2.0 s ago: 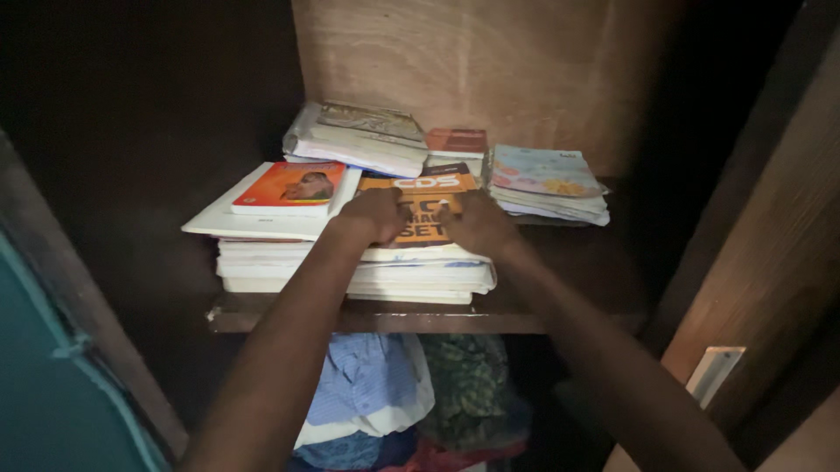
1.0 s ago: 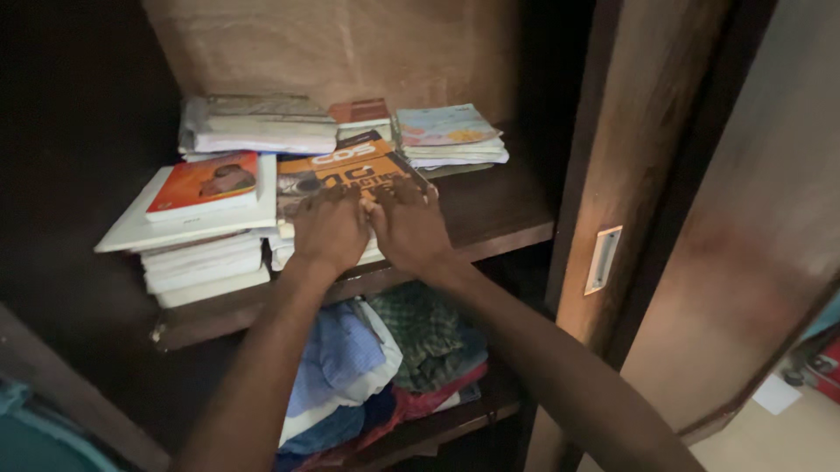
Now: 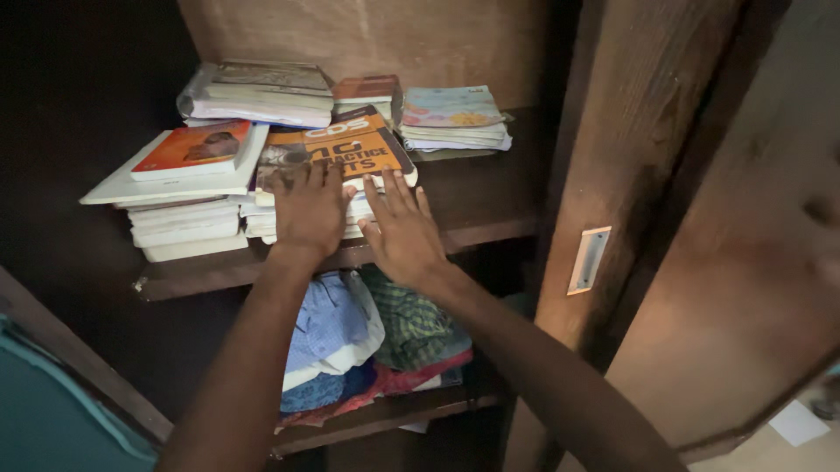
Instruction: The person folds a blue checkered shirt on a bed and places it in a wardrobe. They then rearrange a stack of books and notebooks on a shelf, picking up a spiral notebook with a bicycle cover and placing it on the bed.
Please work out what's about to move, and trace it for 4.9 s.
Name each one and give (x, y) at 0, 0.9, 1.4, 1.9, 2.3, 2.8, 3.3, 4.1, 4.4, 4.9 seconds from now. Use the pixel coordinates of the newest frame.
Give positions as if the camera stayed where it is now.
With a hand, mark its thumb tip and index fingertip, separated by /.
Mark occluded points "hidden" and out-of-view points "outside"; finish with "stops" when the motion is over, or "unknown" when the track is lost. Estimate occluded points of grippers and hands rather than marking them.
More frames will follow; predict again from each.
stack of notebooks with bicycle cover and spiral binding: (260, 89) (260, 89) (260, 89) (260, 89) (260, 89) (260, 89) (264, 127) (270, 125) (271, 134) (276, 137)
left hand: (352, 191)/(336, 163) (322, 151)/(309, 132) (250, 123)/(231, 115) (220, 124)/(202, 115) (220, 118)/(200, 95) (223, 123)/(201, 95) (221, 123)/(206, 115) (215, 129)/(210, 146) (224, 133)/(202, 156) (223, 148)/(215, 158)
right hand: (364, 223)/(369, 178) (328, 176)/(332, 136) (295, 158)/(307, 120) (277, 134)/(296, 105) (271, 130)/(282, 99) (271, 132)/(284, 105) (316, 128)/(331, 122) (339, 123)/(347, 142) (341, 121)/(335, 138) (337, 128)/(329, 141)

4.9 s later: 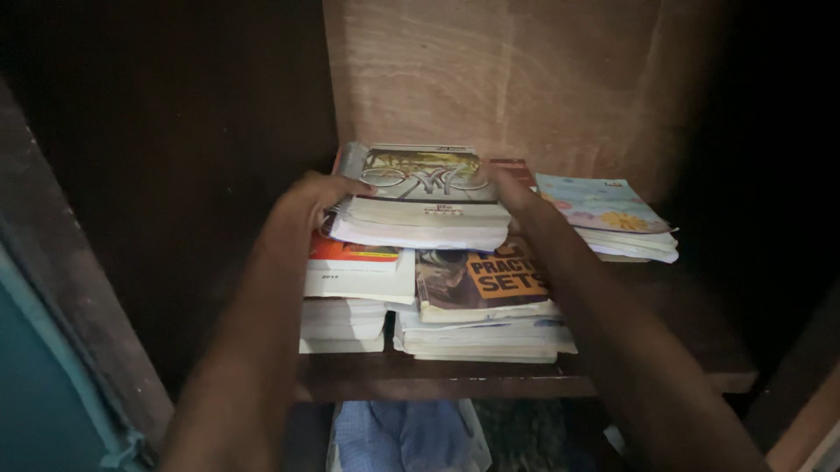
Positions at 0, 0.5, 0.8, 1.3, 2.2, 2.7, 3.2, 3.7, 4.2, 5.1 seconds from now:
stack of notebooks with bicycle cover and spiral binding: (420, 187) (429, 184) (441, 193) (450, 219) (528, 345) outside outside (602, 464) (648, 469) outside
left hand: (369, 194)/(351, 201) (374, 182)/(360, 198) (385, 202)/(372, 199) (389, 222)/(370, 214) (429, 318)/(409, 281) (435, 445)/(386, 357) outside/(434, 393) outside/(447, 402) outside/(484, 411) outside/(573, 432)
right hand: (471, 182)/(457, 193) (475, 168)/(476, 175) (488, 169)/(483, 178) (503, 201)/(511, 170) (592, 302)/(619, 223) (650, 432)/(692, 314) outside/(785, 399) outside/(765, 428) outside outside

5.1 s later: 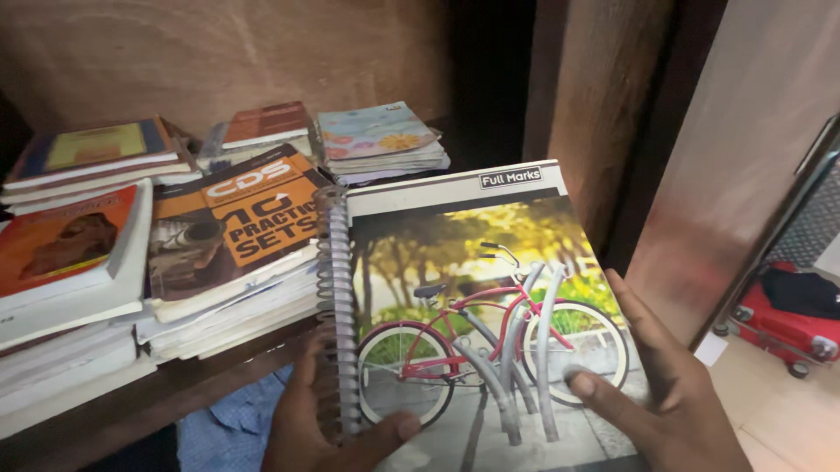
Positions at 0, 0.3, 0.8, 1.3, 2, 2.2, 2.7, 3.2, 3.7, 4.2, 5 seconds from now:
stack of notebooks with bicycle cover and spiral binding: (479, 334) (484, 336) (538, 378) outside outside outside hidden hidden hidden hidden hidden
left hand: (409, 419)/(352, 324) (397, 418)/(367, 328) (388, 381)/(399, 353) (560, 409)/(578, 382) outside outside outside unknown
right hand: (573, 377)/(607, 283) (584, 397)/(617, 300) outside/(756, 399) outside unknown

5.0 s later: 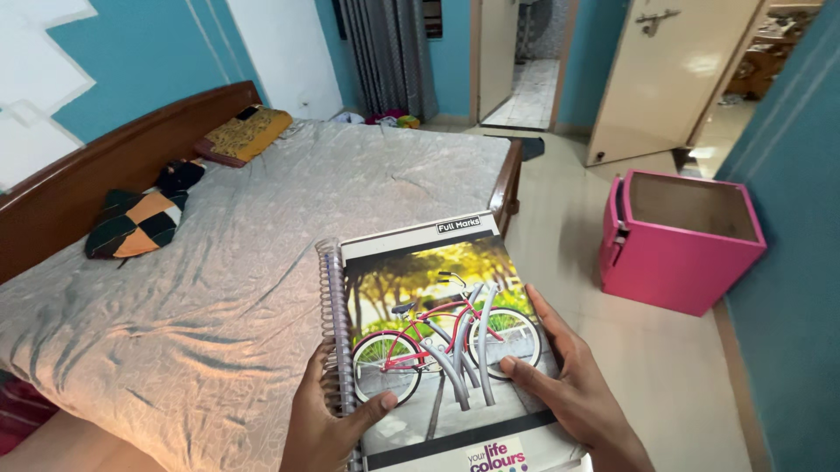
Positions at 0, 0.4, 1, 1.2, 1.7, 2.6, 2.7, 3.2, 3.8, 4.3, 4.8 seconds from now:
stack of notebooks with bicycle cover and spiral binding: (437, 344) (455, 257) (427, 211) (404, 205) (349, 195) (313, 241) (313, 252) (314, 280) (325, 306) (328, 304) (326, 289)
left hand: (395, 394)/(352, 335) (430, 291)/(390, 262) (414, 235)/(380, 222) (391, 227)/(358, 218) (341, 215)/(308, 211) (319, 248)/(285, 263) (320, 258)/(285, 278) (325, 297)/(293, 315) (334, 315)/(308, 326) (332, 315)/(316, 326) (320, 305)/(311, 312)
right hand: (503, 362)/(527, 292) (505, 264)/(516, 216) (464, 210)/(463, 175) (437, 202)/(435, 171) (378, 189)/(373, 163) (332, 229)/(318, 226) (333, 241)/(317, 237) (328, 267)/(313, 264) (342, 294)/(337, 279) (341, 293)/(338, 284) (337, 275)/(327, 276)

